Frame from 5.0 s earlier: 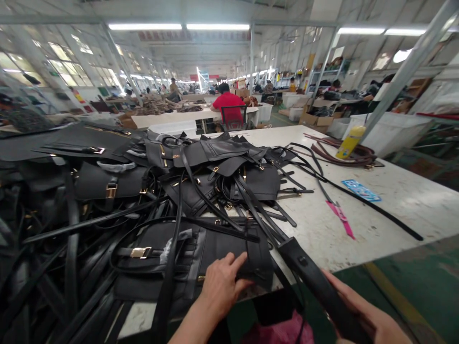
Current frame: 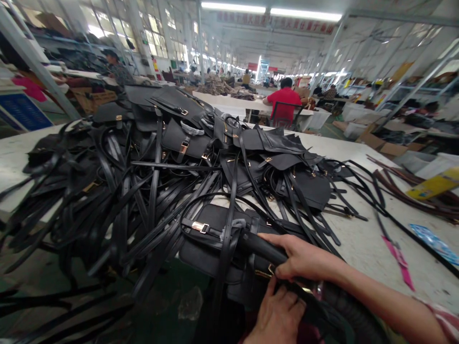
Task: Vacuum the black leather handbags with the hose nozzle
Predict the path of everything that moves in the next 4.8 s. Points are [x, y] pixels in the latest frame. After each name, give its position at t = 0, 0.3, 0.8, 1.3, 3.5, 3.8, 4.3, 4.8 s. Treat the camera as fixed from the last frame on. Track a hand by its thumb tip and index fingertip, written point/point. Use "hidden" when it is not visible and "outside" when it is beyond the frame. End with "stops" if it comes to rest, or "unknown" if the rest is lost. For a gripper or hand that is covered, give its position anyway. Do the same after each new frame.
black leather handbag with gold buckles: [247, 256] [257, 254] [254, 255] [246, 257] [259, 236] [259, 237] [255, 231] [252, 229]
black vacuum hose nozzle: [271, 254] [291, 249] [294, 272] [287, 277] [368, 308] [295, 316] [282, 280] [280, 269]
left hand: [310, 325]/[314, 302] [255, 264]/[260, 267] [238, 295]/[237, 295] [237, 296]/[230, 285] [241, 255]/[241, 258] [239, 259]/[234, 270] [239, 256]/[239, 256] [242, 259]/[241, 256]
right hand: [286, 281]/[256, 243] [298, 278]/[284, 231] [314, 309]/[287, 252] [307, 328]/[281, 260] outside/[346, 286] outside/[279, 288] [313, 330]/[279, 262] [297, 307]/[273, 249]

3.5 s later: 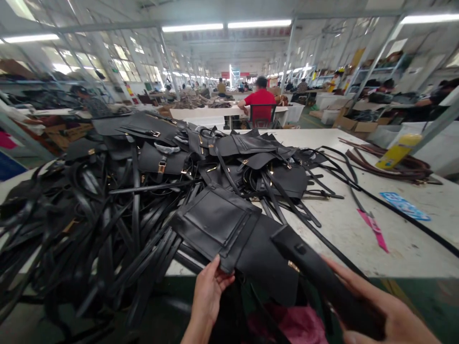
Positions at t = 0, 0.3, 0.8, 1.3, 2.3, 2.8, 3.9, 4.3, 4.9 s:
black leather handbag with gold buckles: [238, 237] [238, 238] [234, 233] [232, 231] [239, 238] [236, 233] [234, 247] [234, 244] [235, 239]
black vacuum hose nozzle: [321, 277] [260, 301] [254, 272] [251, 263] [263, 301] [257, 275] [262, 234] [262, 215] [282, 213]
left hand: [222, 259]/[224, 262] [220, 263]/[218, 274] [220, 261]/[222, 260] [223, 262]/[224, 260] [226, 267]/[231, 268] [227, 267]/[231, 271] [231, 282]/[235, 282] [236, 284]/[236, 279] [258, 245]/[261, 234]
right hand: [328, 331]/[307, 263] outside/[247, 280] [278, 310]/[251, 257] [265, 293]/[246, 246] outside/[258, 284] [278, 314]/[256, 258] [263, 249]/[253, 214] [263, 223]/[252, 202] [286, 217]/[276, 200]

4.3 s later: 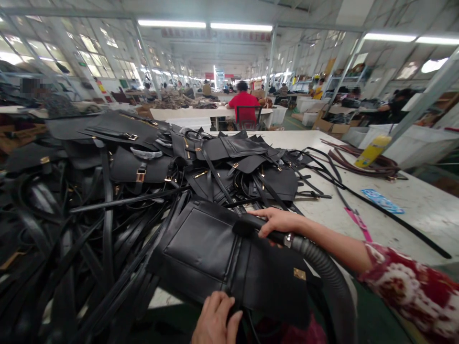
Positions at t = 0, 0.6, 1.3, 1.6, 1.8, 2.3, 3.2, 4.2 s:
black leather handbag with gold buckles: [231, 262] [231, 256] [236, 257] [239, 260] [242, 270] [240, 275] [245, 272] [260, 257]
black vacuum hose nozzle: [260, 227] [281, 223] [270, 215] [289, 231] [288, 241] [272, 244] [279, 237] [207, 267]
left hand: [235, 312]/[235, 305] [257, 260]/[259, 247] [254, 253]/[257, 241] [243, 237]/[248, 216] [244, 238]/[245, 224] [246, 225]/[251, 221] [247, 224]/[250, 223] [195, 296]/[190, 277]
right hand: [262, 237]/[248, 213] [285, 228]/[272, 208] [272, 223]/[263, 199] [291, 244]/[279, 211] [297, 265]/[282, 223] [285, 272]/[269, 228] [286, 251]/[274, 218] [208, 286]/[193, 247]

